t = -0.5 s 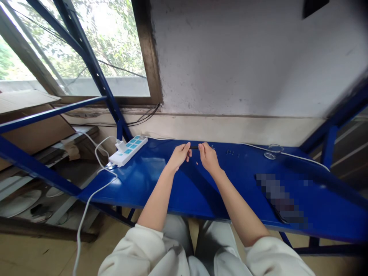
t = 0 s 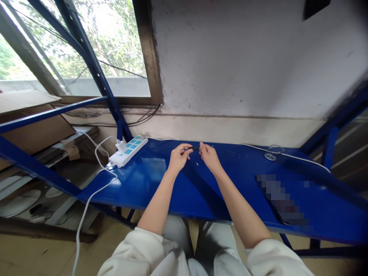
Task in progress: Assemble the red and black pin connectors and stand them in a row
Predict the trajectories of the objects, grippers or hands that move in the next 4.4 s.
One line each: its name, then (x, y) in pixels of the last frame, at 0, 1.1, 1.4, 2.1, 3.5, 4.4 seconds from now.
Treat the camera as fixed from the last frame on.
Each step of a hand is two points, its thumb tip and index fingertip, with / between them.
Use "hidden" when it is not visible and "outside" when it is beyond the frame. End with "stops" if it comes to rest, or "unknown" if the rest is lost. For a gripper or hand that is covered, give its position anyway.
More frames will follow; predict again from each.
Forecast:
small black connector: (194, 149) (191, 149) (192, 148) (204, 163) (183, 151) (187, 154)
small silver pin: (197, 163) (197, 163) (197, 163) hidden (194, 152) hidden
left hand: (192, 150)/(192, 147) (187, 145)/(188, 153) (192, 147)/(192, 146) (207, 163)/(206, 164) (183, 152)/(182, 151) (187, 154)/(188, 152)

